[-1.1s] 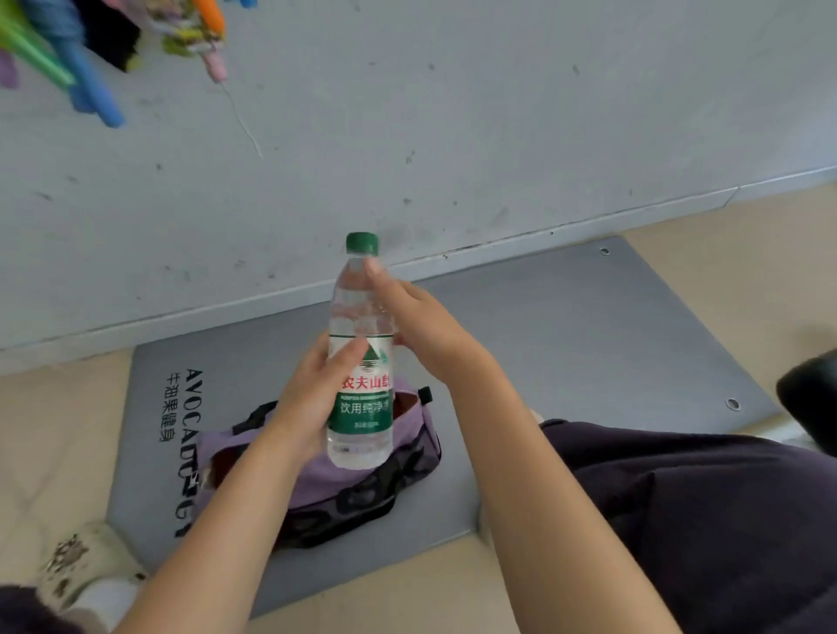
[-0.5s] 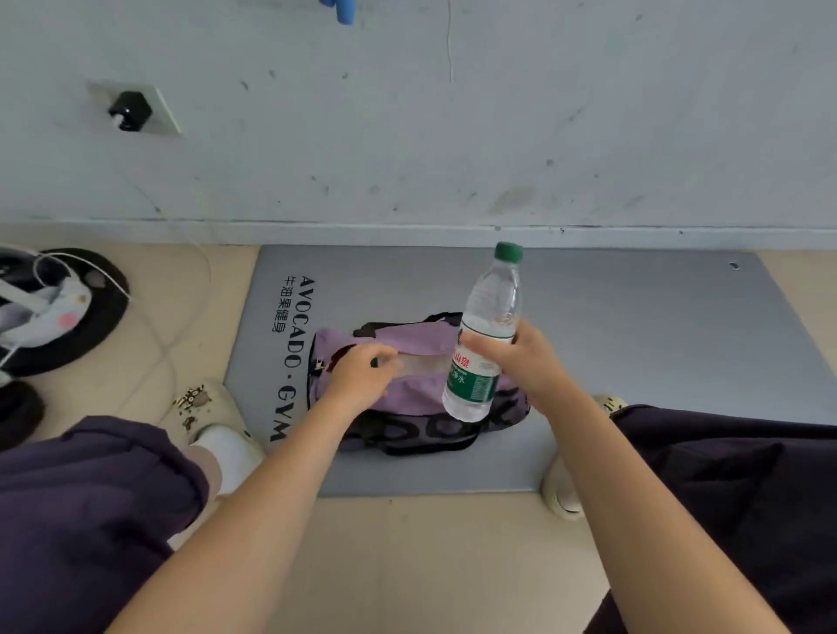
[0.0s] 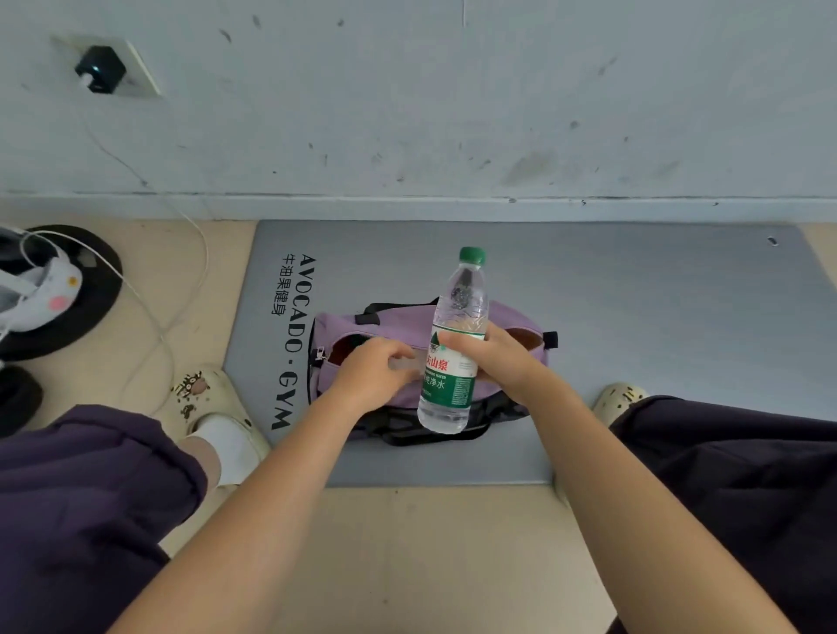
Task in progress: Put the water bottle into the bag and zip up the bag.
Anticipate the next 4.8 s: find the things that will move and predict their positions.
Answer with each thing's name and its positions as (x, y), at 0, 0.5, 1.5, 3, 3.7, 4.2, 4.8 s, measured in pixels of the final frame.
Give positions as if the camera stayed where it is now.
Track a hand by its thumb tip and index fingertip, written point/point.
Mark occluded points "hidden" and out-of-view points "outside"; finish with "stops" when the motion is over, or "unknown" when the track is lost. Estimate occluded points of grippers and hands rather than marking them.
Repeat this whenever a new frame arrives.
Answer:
clear water bottle with green cap: (456, 342) (473, 350) (453, 354) (441, 418) stops
purple duffel bag: (429, 369) (430, 367) (430, 367) (425, 370) (419, 369) (412, 367) (411, 366)
left hand: (417, 366)/(415, 361) (405, 369)/(386, 379) (399, 395)/(398, 412) (347, 354)/(329, 363) (341, 361)/(340, 362) (319, 364)/(322, 359) (323, 364)/(323, 353)
right hand: (437, 339)/(435, 334) (456, 344)/(451, 339) (432, 359)/(450, 338) (436, 415)/(446, 399) (356, 369)/(355, 362) (310, 370)/(318, 352) (341, 355)/(341, 360)

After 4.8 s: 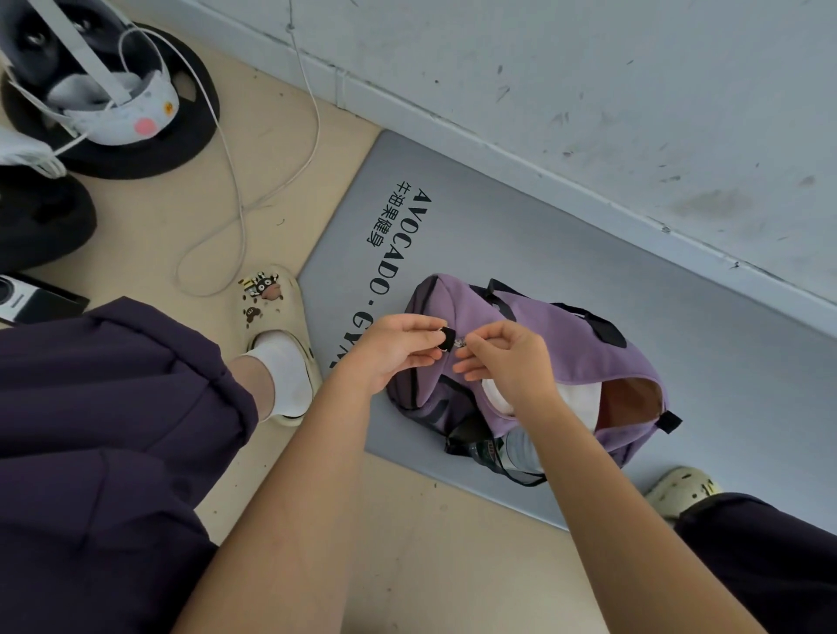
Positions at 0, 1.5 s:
purple duffel bag: (527, 376) (549, 388)
left hand: (442, 338)/(445, 324) (597, 427)/(555, 384)
right hand: (471, 339)/(469, 344) (606, 401)/(612, 407)

